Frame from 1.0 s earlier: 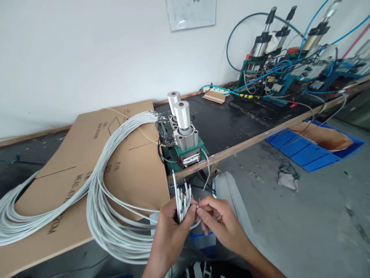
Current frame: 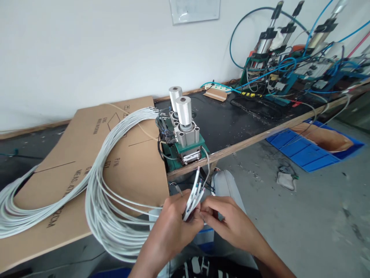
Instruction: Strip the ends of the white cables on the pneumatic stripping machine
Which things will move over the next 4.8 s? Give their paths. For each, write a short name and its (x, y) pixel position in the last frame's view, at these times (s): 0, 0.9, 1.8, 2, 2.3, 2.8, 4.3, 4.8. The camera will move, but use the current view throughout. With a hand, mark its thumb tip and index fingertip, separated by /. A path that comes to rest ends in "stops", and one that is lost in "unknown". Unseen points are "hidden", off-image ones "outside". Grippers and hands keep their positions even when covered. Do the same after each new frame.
bundle of white cables: (95, 181) (92, 181) (92, 177) (92, 173) (93, 171) (92, 174) (98, 173) (98, 171)
single white cable: (201, 219) (191, 219) (193, 190) (190, 182) (188, 178) (188, 178) (197, 193) (191, 177)
left hand: (193, 209)/(196, 218) (188, 192)/(187, 209) (172, 171)/(173, 175) (171, 168)/(173, 171) (172, 171)/(174, 173) (174, 172)/(176, 175) (186, 186)/(185, 193) (180, 171)/(179, 179)
right hand: (199, 212)/(209, 224) (192, 200)/(191, 211) (200, 181)/(192, 172) (198, 172)/(191, 164) (196, 168)/(189, 161) (196, 168)/(189, 161) (203, 187)/(195, 178) (196, 169)/(188, 162)

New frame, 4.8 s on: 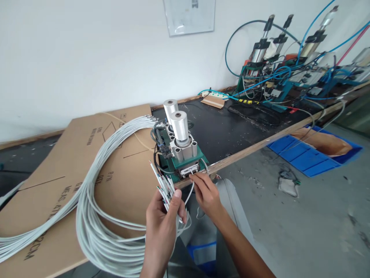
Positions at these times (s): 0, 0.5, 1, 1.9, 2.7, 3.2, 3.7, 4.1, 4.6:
bundle of white cables: (85, 195) (85, 194) (87, 196) (85, 197) (89, 201) (89, 198) (93, 201) (92, 200) (87, 198)
single white cable: (190, 192) (189, 190) (190, 191) (189, 192) (191, 222) hidden hidden hidden hidden
left hand: (178, 188)/(177, 197) (178, 188)/(178, 195) (178, 189)/(178, 195) (178, 190)/(178, 194) (172, 224)/(173, 224) (175, 220)/(173, 220) (172, 227)/(168, 228) (172, 228)/(169, 228) (185, 218)/(183, 225)
right hand: (195, 182)/(187, 175) (195, 180)/(186, 173) (195, 180)/(187, 174) (195, 179)/(187, 174) (202, 230)/(201, 225) (183, 206)/(178, 217) (204, 234)/(194, 256) (204, 240)/(194, 262) (194, 234)/(185, 238)

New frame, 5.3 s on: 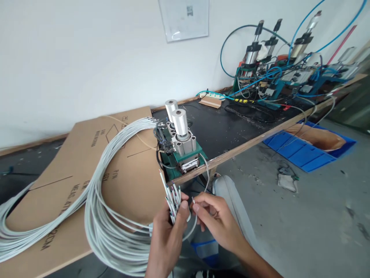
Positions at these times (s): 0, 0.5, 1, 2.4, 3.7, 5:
single white cable: (194, 224) (197, 229) (194, 226) (193, 219) (192, 185) (199, 215)
left hand: (187, 200)/(187, 203) (192, 205)/(190, 212) (191, 198)/(190, 211) (193, 191)/(189, 199) (170, 180)/(171, 180) (187, 212)/(187, 221)
right hand: (193, 204)/(191, 212) (195, 207)/(194, 220) (193, 204)/(194, 218) (198, 210)/(190, 204) (196, 174)/(189, 169) (208, 210)/(200, 206)

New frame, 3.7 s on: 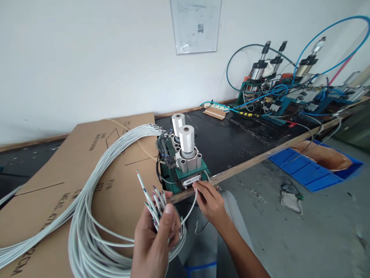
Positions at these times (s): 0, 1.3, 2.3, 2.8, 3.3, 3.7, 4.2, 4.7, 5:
bundle of white cables: (82, 205) (82, 212) (82, 212) (84, 210) (83, 214) (81, 214) (83, 213) stops
single white cable: (193, 204) (199, 240) hidden hidden hidden hidden hidden hidden hidden
single white cable: hidden hidden (197, 250) (197, 264) (200, 266) (197, 267) (196, 266) (195, 264) (193, 251)
left hand: (172, 201)/(171, 198) (189, 242)/(187, 251) (177, 233)/(174, 235) (189, 233)/(188, 240) (190, 247)/(185, 258) (189, 231)/(187, 248) (190, 228)/(190, 231) (194, 224)/(190, 238) (187, 217)/(186, 222)
right hand: (198, 190)/(191, 184) (210, 234)/(201, 229) (204, 232)/(201, 240) (193, 241)/(191, 251) (195, 249)/(205, 267) (195, 238)/(195, 251) (195, 237)/(195, 250) (195, 235)/(193, 244) (198, 239)/(190, 237)

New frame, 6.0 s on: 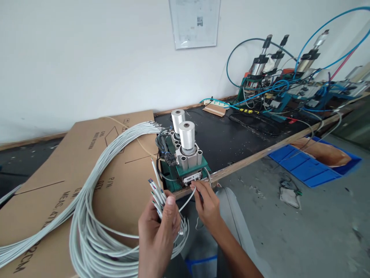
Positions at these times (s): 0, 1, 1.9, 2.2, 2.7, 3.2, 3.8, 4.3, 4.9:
bundle of white cables: (84, 198) (79, 203) (80, 211) (80, 211) (82, 211) (81, 213) (79, 213) stops
single white cable: hidden hidden (189, 234) (193, 260) (195, 263) (197, 268) (187, 271) (190, 267) (193, 210)
left hand: (174, 194)/(173, 203) (187, 207)/(182, 194) (189, 240)/(188, 251) (183, 236)/(182, 241) (186, 244)/(187, 255) (187, 238)/(185, 254) (184, 231)/(182, 252) (188, 227)/(184, 241) (165, 213)/(170, 208)
right hand: (197, 190)/(189, 184) (196, 190)/(189, 185) (190, 232)/(188, 240) (193, 239)/(195, 252) (191, 248)/(197, 267) (193, 246)/(194, 266) (187, 242)/(179, 258) (190, 240)/(184, 255) (200, 201)/(191, 194)

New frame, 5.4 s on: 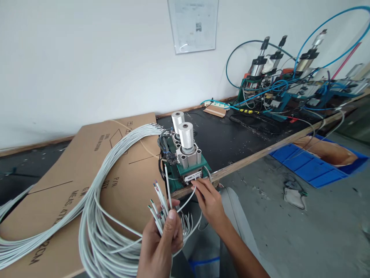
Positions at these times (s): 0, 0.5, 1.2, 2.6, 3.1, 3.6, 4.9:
bundle of white cables: (90, 199) (90, 199) (89, 207) stops
single white cable: (190, 198) (191, 198) (195, 255) hidden hidden hidden hidden
single white cable: hidden hidden hidden (196, 268) (197, 273) (190, 273) (192, 254)
left hand: (172, 208)/(176, 204) (184, 213)/(183, 213) (185, 252)/outside (186, 240)/(189, 249) (190, 234)/(188, 249) (186, 237)/(185, 249) (175, 213)/(170, 236)
right hand: (196, 188)/(189, 182) (197, 187)/(189, 183) (203, 253)/(194, 245) (190, 242)/(199, 262) (190, 241)/(197, 260) (187, 240)/(190, 258) (194, 233)/(188, 232)

